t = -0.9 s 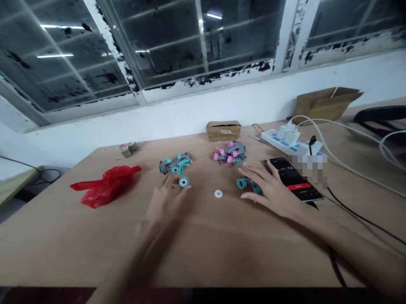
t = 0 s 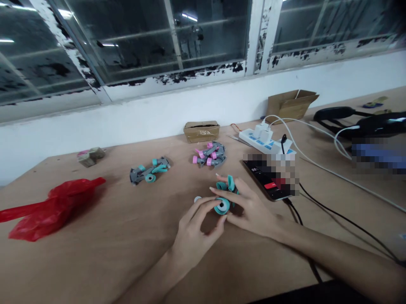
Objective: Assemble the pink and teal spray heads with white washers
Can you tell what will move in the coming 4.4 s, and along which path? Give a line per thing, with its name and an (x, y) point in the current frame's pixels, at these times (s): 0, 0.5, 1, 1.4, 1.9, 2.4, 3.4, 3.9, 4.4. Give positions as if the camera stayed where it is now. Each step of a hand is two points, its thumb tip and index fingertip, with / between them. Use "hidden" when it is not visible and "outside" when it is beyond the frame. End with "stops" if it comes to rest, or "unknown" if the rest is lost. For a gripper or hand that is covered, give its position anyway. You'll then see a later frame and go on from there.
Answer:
white washer: (197, 199) (197, 199) (197, 199) (197, 199) (199, 199) (213, 202) hidden hidden hidden
teal and gray spray head: (228, 186) (228, 186) (228, 186) (228, 190) (223, 195) (221, 204) (222, 205) (221, 205) (218, 202)
teal and gray spray head: (222, 205) (222, 207) (198, 184) (177, 180) stops
left hand: (219, 216)/(223, 207) (215, 212)/(223, 206) (192, 189)/(185, 183) (186, 186)/(183, 182) (201, 198)/(201, 202) (208, 202)/(211, 203) (209, 205)/(212, 206) (209, 205)/(211, 206) (208, 202)/(209, 204)
right hand: (226, 210)/(211, 191) (226, 210)/(212, 193) (221, 210)/(212, 189) (223, 194)/(217, 180) (220, 201)/(213, 188) (216, 213)/(210, 197) (216, 213)/(209, 200) (215, 210)/(207, 200) (214, 207)/(208, 194)

